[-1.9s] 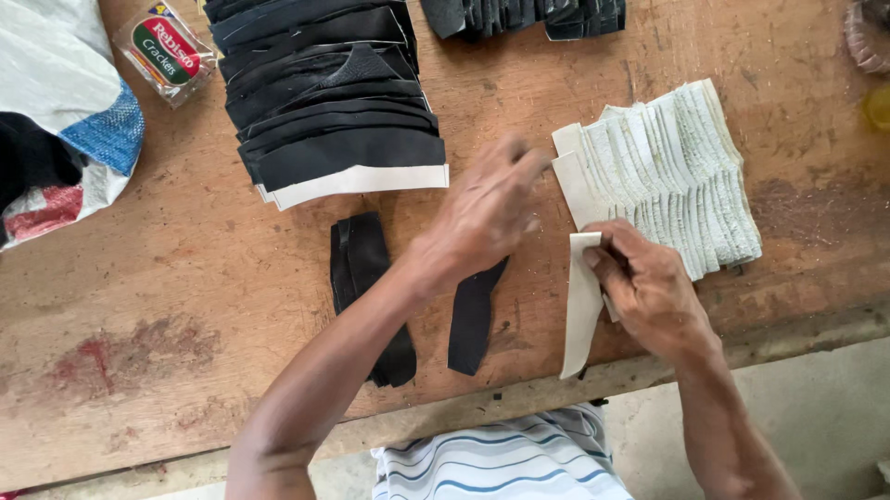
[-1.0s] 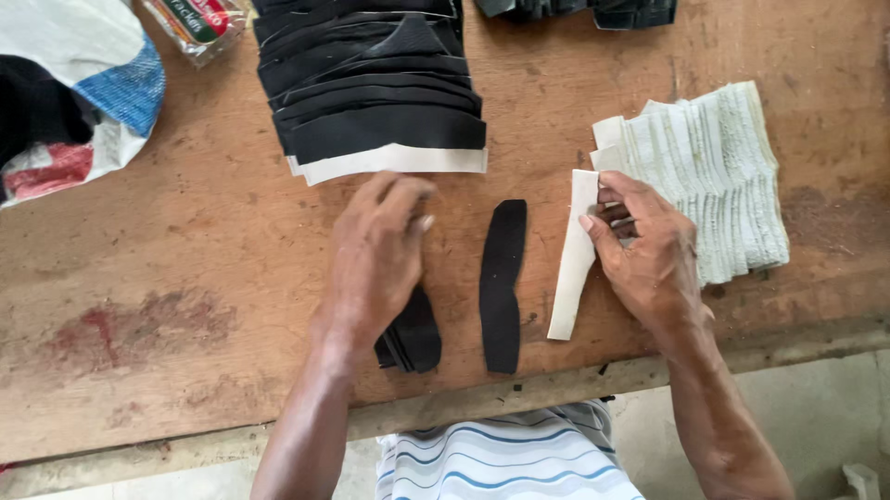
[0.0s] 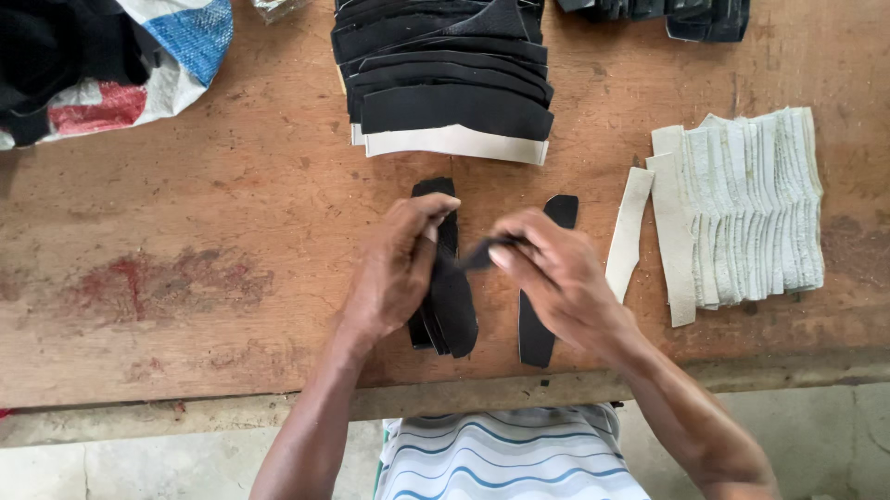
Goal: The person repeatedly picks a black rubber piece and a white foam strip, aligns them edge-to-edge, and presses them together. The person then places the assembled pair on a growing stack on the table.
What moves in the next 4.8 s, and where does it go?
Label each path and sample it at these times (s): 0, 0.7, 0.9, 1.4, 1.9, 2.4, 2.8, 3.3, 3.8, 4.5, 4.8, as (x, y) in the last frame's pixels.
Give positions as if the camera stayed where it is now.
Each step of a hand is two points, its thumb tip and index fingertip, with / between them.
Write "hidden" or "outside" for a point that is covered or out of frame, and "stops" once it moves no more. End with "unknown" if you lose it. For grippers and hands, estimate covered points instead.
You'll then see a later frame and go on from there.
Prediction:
black rubber piece: (456, 275) (545, 297) (525, 285) (543, 278) (552, 278) (523, 221) (541, 227) (534, 249) (543, 226) (554, 242) (554, 247)
white foam strip: (626, 247) (626, 247) (626, 247) (618, 282) (674, 279) (696, 237) (646, 229) (597, 251) (606, 254) (611, 264) (606, 255)
left hand: (433, 230)/(454, 206) (524, 313)/(531, 269) (518, 267)/(527, 261) (535, 263)/(537, 233) (548, 266)/(558, 238) (518, 206)/(527, 189) (533, 224)/(543, 195) (532, 235)/(541, 205) (534, 217)/(550, 192) (548, 253)/(545, 203) (547, 257)/(537, 198)
right hand: (500, 254)/(493, 244) (562, 248)/(559, 236) (625, 244)/(657, 210) (593, 282)/(619, 256) (646, 253)/(643, 231) (634, 246)/(635, 240) (646, 233)/(639, 221) (590, 246)/(628, 174) (602, 242)/(601, 223) (623, 236)/(627, 221) (652, 225)/(676, 185)

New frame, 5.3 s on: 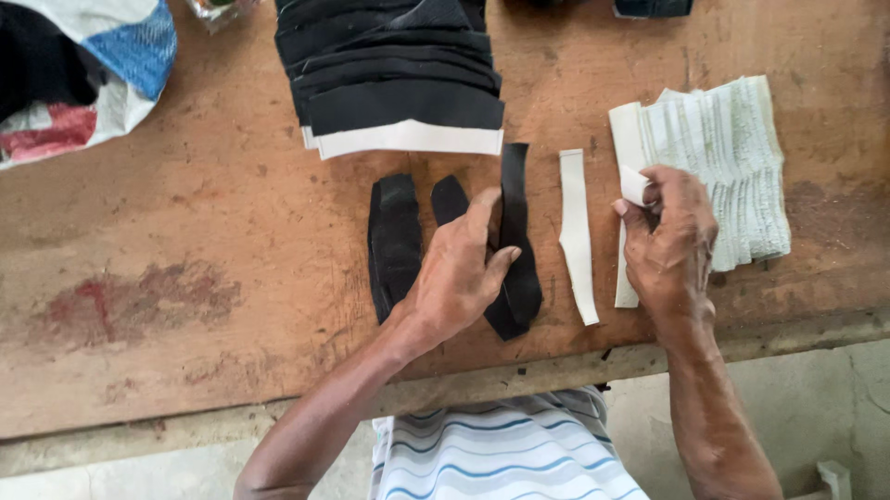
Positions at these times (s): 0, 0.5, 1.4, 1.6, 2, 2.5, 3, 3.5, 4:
black rubber piece: (516, 236) (520, 209) (509, 209) (510, 212) (513, 222) (550, 194) (589, 166) (600, 167) (548, 200)
white foam strip: (634, 215) (718, 230) (589, 237) (588, 247) stops
white foam strip: (630, 153) (630, 153) (630, 153) (630, 153) (630, 153) (630, 153) (684, 204) outside (721, 220)
left hand: (517, 251)/(501, 192) (514, 233)/(515, 195) (508, 232)/(506, 189) (508, 235)/(506, 193) (515, 243)/(520, 206) (559, 196)/(568, 187) (589, 158)/(607, 149) (607, 164)/(620, 156) (563, 186)/(571, 166)
right hand: (620, 204)/(637, 186) (696, 195)/(685, 206) (589, 218)/(612, 174) (610, 203)/(635, 164) (623, 200)/(629, 193) (621, 197)/(634, 161) (618, 215)/(634, 204) (811, 284)/(817, 292) (671, 224)/(711, 177)

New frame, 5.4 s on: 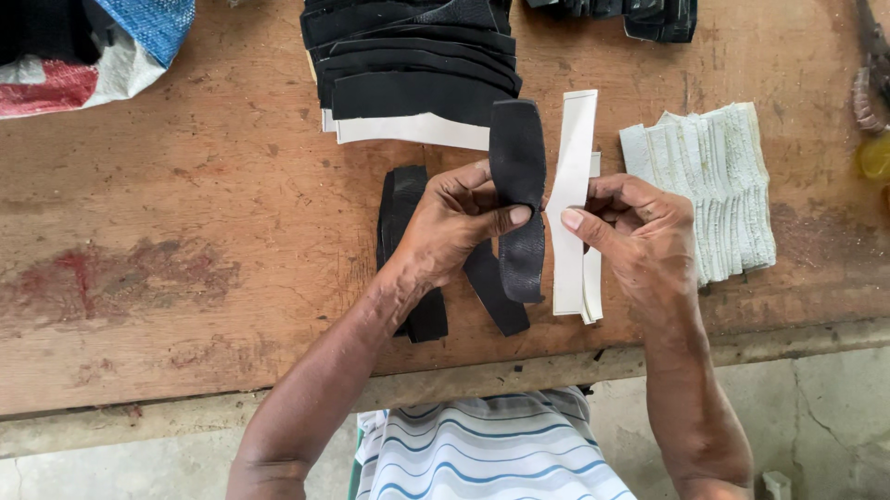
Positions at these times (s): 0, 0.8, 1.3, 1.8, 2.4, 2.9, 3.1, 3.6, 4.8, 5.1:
black rubber piece: (520, 203) (524, 204) (524, 208) (519, 199) (515, 208) (511, 207) (509, 208) (512, 220) (511, 223) (511, 227)
white foam strip: (567, 206) (561, 208) (560, 217) (555, 206) (552, 213) (546, 216) (546, 218) (550, 228) stops
left hand: (524, 217)/(530, 172) (530, 219)/(536, 170) (535, 224)/(533, 188) (530, 214)/(521, 190) (531, 222)/(528, 185) (531, 222)/(526, 182) (528, 216)/(525, 188) (534, 227)/(532, 182) stops
right hand: (568, 215)/(572, 193) (561, 219)/(570, 200) (559, 223)/(562, 209) (553, 215)/(555, 202) (552, 218)/(554, 204) (549, 221)/(552, 211) (551, 213)/(556, 199) (557, 211)/(561, 198) (558, 208)/(560, 190) (555, 211)/(554, 197)

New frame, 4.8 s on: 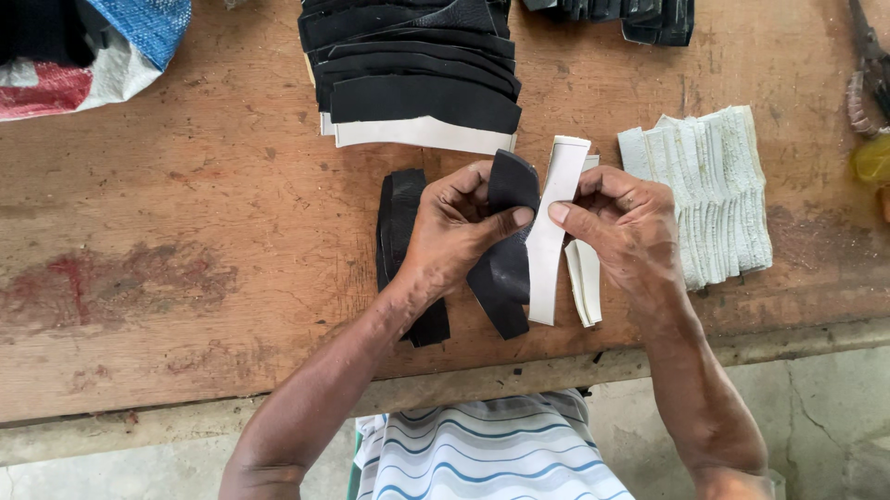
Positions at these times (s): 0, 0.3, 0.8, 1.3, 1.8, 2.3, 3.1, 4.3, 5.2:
black rubber piece: (510, 226) (510, 230) (511, 239) (511, 238) (510, 235) (509, 242) (507, 245) (504, 249) (507, 257)
white foam strip: (549, 232) (548, 237) (547, 250) (549, 246) (546, 246) (544, 251) (542, 254) (537, 258) (540, 268)

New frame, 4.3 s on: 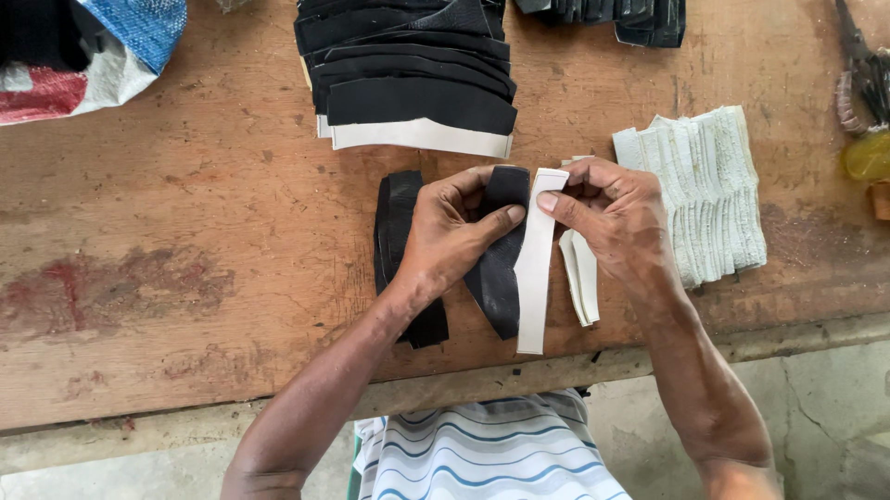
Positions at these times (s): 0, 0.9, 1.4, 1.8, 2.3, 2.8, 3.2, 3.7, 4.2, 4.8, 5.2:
black rubber piece: (502, 250) (505, 258) (501, 261) (503, 261) (503, 263) (508, 259) (510, 259) (506, 258) (505, 257) (510, 261) (570, 161)
white foam strip: (534, 258) (538, 268) (536, 270) (539, 270) (540, 272) (544, 269) (548, 269) (542, 267) (541, 266) (549, 269) (561, 116)
left hand: (520, 213)/(522, 181) (520, 214)/(523, 197) (521, 212)/(524, 202) (522, 206)/(526, 198) (523, 211)/(525, 197) (522, 208)/(526, 190) (524, 213)/(528, 194) (520, 206)/(523, 191) (518, 204)/(521, 193) (526, 210)/(529, 199) (471, 171)/(453, 149)
right hand: (546, 198)/(549, 186) (541, 206)/(546, 187) (541, 203)/(550, 188) (541, 200)/(545, 186) (541, 201)/(542, 191) (547, 198)/(546, 186) (544, 197)/(547, 187) (539, 194)/(542, 184) (534, 192)/(537, 182) (543, 194)/(536, 188) (555, 254)/(557, 198)

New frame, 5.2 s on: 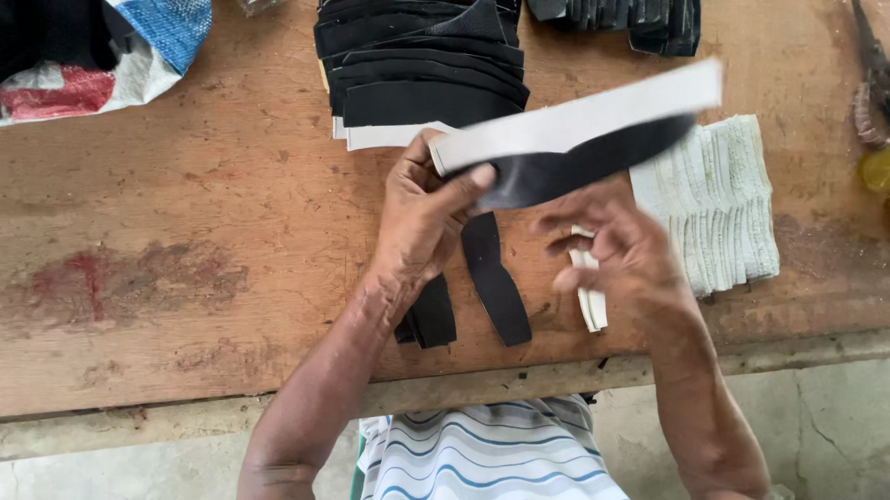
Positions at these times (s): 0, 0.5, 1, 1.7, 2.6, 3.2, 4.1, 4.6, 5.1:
black rubber piece: (581, 167) (558, 200) (553, 205) (543, 212) (532, 202) (541, 203) (549, 210) (549, 212) (546, 219)
white foam strip: (573, 122) (516, 193) (515, 193) (504, 195) (493, 201) (502, 194) (512, 207) (511, 210) (511, 219)
left hand: (482, 175)/(464, 153) (530, 215)/(540, 181) (521, 203)/(524, 177) (514, 197)/(515, 172) (506, 184)/(496, 158) (513, 185)/(507, 161) (522, 196)/(517, 164) (520, 199)/(518, 168) (527, 208)/(528, 185)
right hand: (564, 259)/(567, 203) (567, 230)/(564, 201) (547, 207)/(544, 189) (537, 198)/(540, 182) (529, 191)/(528, 174) (534, 190)/(536, 174) (542, 198)/(544, 179) (541, 202)/(542, 181) (546, 201)/(541, 168)

